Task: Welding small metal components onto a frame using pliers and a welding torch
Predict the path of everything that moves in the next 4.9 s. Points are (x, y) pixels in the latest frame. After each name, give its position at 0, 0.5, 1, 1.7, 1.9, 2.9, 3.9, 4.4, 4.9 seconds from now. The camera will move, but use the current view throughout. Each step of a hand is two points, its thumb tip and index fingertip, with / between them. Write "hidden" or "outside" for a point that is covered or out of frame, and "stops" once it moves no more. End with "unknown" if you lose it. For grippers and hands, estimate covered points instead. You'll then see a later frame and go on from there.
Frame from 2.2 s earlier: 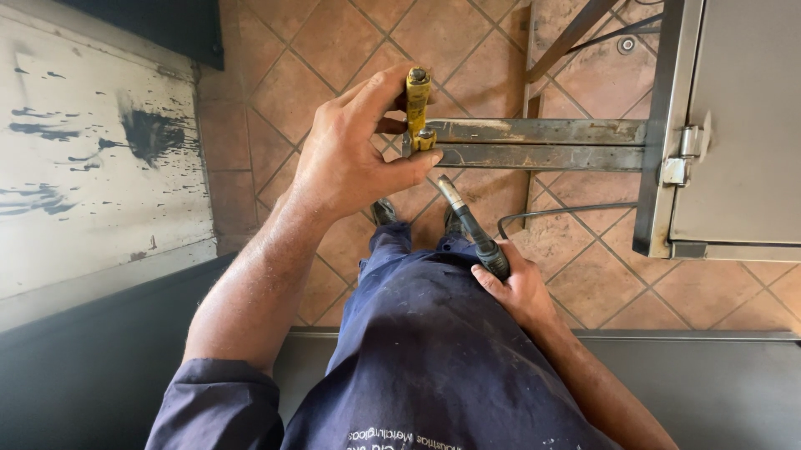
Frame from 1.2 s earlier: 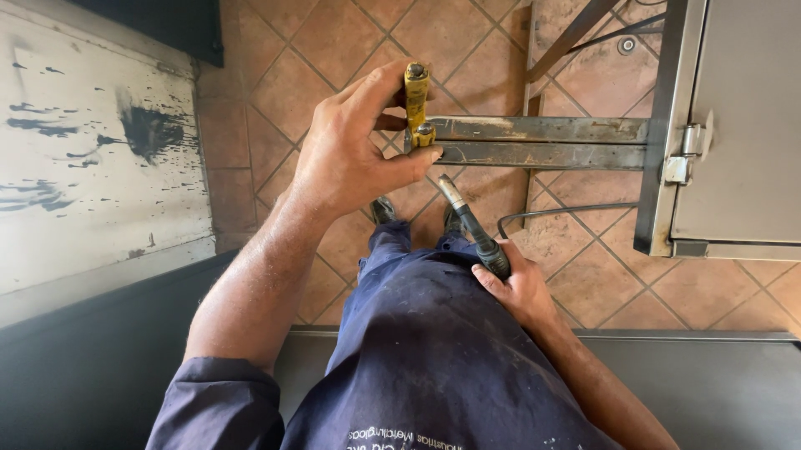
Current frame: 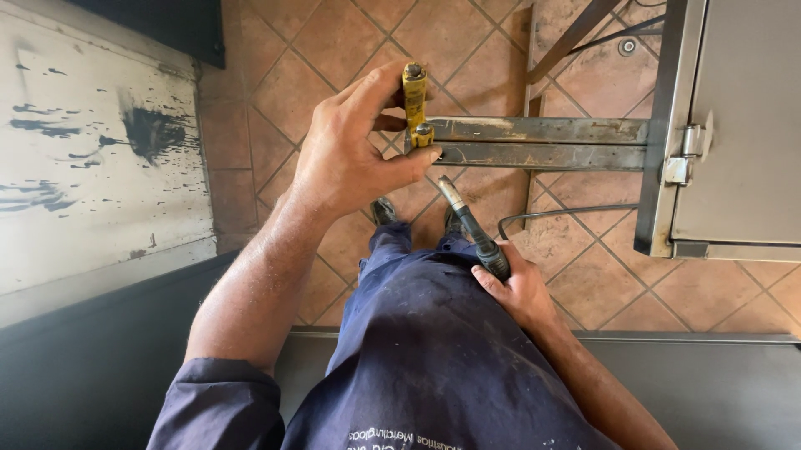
black welding torch: (478, 233) (478, 233) (478, 233) (480, 233) (480, 233) (478, 232) (468, 220) stops
right hand: (477, 270)/(489, 256) (477, 269)/(490, 255) (478, 269)/(490, 257) (478, 269)/(492, 258) (479, 270)/(492, 254) (477, 269)/(490, 257) (467, 254)/(480, 232) (462, 249)/(476, 227) (461, 248)/(475, 225)

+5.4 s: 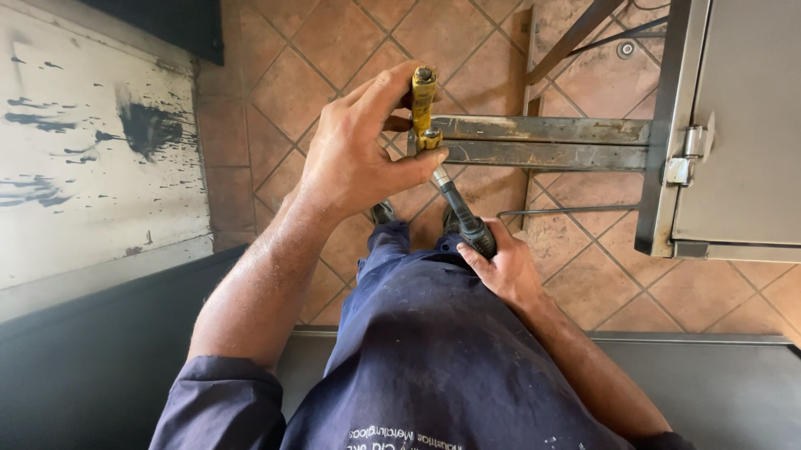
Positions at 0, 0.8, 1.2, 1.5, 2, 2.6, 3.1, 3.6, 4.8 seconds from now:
yellow-handled pliers: (423, 112) (423, 113) (423, 115) (422, 115) (426, 116) (425, 115) (424, 114) (423, 113) (302, 58)
black welding torch: (466, 217) (466, 218) (464, 219) (465, 220) (466, 221) (466, 219) (467, 222) (468, 221) (516, 37)
left hand: (438, 153)/(423, 71) (437, 154)/(422, 75) (436, 157)/(424, 75) (437, 158)/(423, 75) (440, 157)/(427, 74) (439, 157)/(425, 74) (436, 158)/(425, 71) (437, 155)/(421, 72) (290, 55)/outside
right hand: (462, 248)/(476, 226) (463, 249)/(479, 227) (460, 248)/(474, 227) (461, 249)/(476, 228) (465, 251)/(477, 229) (464, 249)/(477, 228) (465, 254)/(477, 227) (467, 254)/(481, 232) (502, 56)/(532, 43)

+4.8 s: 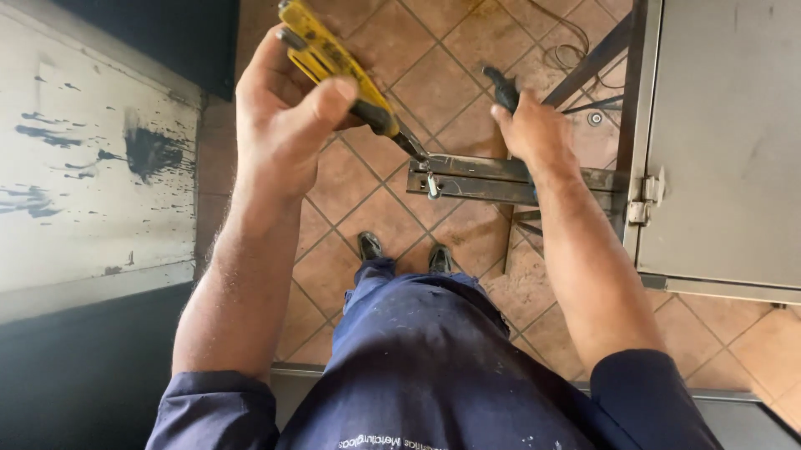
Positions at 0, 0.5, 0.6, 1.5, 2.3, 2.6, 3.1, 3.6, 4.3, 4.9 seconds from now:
yellow-handled pliers: (353, 85) (377, 91) (383, 91) (451, 95) (460, 16) outside outside outside stops
black welding torch: (506, 95) (474, 133) (475, 133) (472, 149) (459, 125) (465, 124) (465, 126) (471, 123) (486, 141) (482, 150)
small silver metal bit: (431, 183) (439, 175) (443, 173) (501, 160) (495, 130) (533, 123) (553, 119) (557, 114) (546, 121) (497, 104)
left hand: (349, 80)/(334, 33) (386, 91)/(366, 56) (393, 93)/(375, 59) (463, 88)/(445, 62) outside outside outside outside (549, 119)/(551, 114) (486, 131)/(490, 114)
right hand: (494, 108)/(518, 101) (481, 163)/(505, 139) (484, 165)/(508, 128) (486, 172)/(491, 162) (502, 144)/(512, 143) (531, 128)/(538, 134) (543, 131)/(543, 132) (551, 127)/(547, 125) (530, 137)/(546, 142) (472, 177)/(496, 135)

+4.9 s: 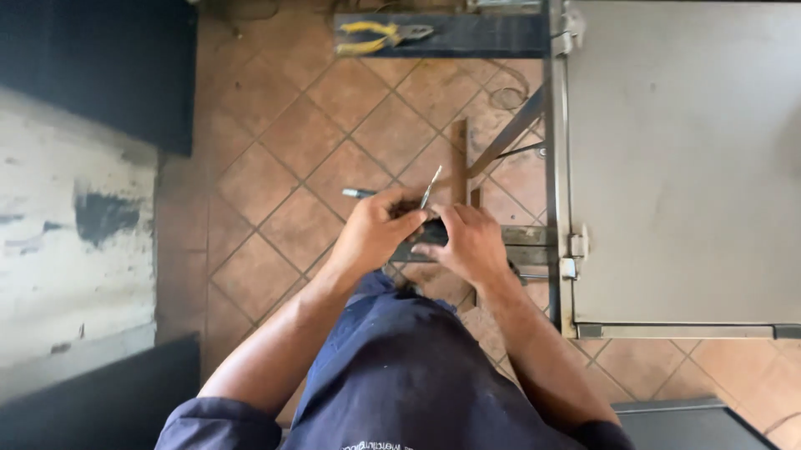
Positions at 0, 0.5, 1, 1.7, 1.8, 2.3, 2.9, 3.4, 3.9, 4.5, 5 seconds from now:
yellow-handled pliers: (383, 36) (383, 36) (383, 36) (375, 46) (386, 59) (471, 236) (472, 228) (468, 153) (507, 300) (467, 384) (456, 357)
black welding torch: (423, 225) (470, 167) (400, 200) (396, 200) (396, 200) (416, 212) (416, 205) (455, 199) (435, 196) stops
small silver metal bit: (429, 189) (408, 236) (344, 193) (307, 193) (309, 205) (366, 245) (342, 266) (394, 242) (388, 233) (368, 205) (400, 255)
left hand: (421, 214)/(424, 196) (394, 255)/(388, 237) (332, 213)/(329, 197) (292, 212)/(292, 205) (296, 222)/(294, 215) (353, 267)/(350, 255) (332, 285)/(330, 268) (378, 252)/(377, 240) (376, 243)/(371, 234) (362, 233)/(365, 237) (387, 260)/(380, 254)
right hand: (419, 246)/(435, 209) (462, 196)/(485, 182) (392, 187)/(417, 158) (368, 71)/(364, 31) (376, 80)/(374, 35) (454, 256)/(476, 224) (436, 256)/(466, 221) (440, 177)/(470, 151) (528, 273)/(509, 273) (493, 395)/(484, 368) (453, 394)/(438, 363)

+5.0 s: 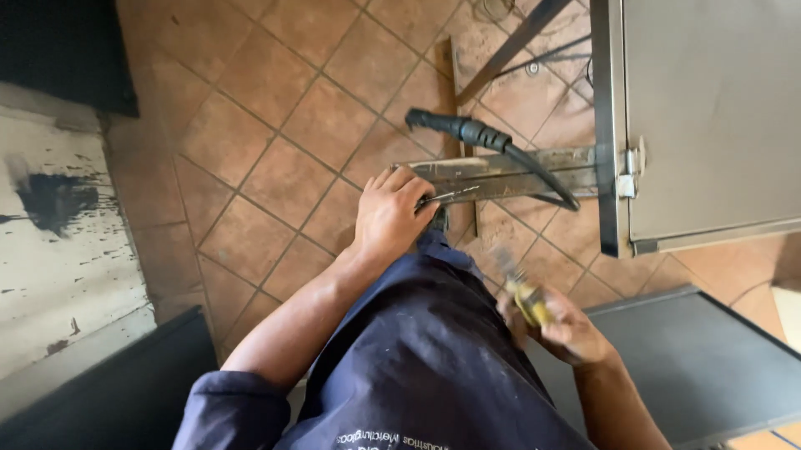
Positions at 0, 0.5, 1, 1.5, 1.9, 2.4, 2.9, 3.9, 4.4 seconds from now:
yellow-handled pliers: (526, 291) (485, 232) (481, 225) (486, 221) (496, 222) (477, 227) (503, 220) (557, 211) (569, 206)
small silver metal bit: (451, 194) (462, 189) (459, 190) (461, 189) (464, 187) (461, 189) (462, 187) (491, 197) (498, 203)
left hand: (436, 202)/(428, 196) (446, 198)/(437, 194) (446, 200)/(436, 197) (445, 199)/(437, 195) (446, 199)/(437, 195) (446, 196)/(436, 195) (443, 200)/(434, 191) (469, 223)/(466, 216) (470, 229)/(472, 217)
right hand: (539, 328)/(513, 301) (485, 259)/(490, 231) (484, 252)/(485, 227) (488, 253)/(490, 227) (502, 252)/(505, 226) (480, 247)/(482, 224) (513, 248)/(512, 223) (548, 223)/(557, 171) (556, 217)/(567, 159)

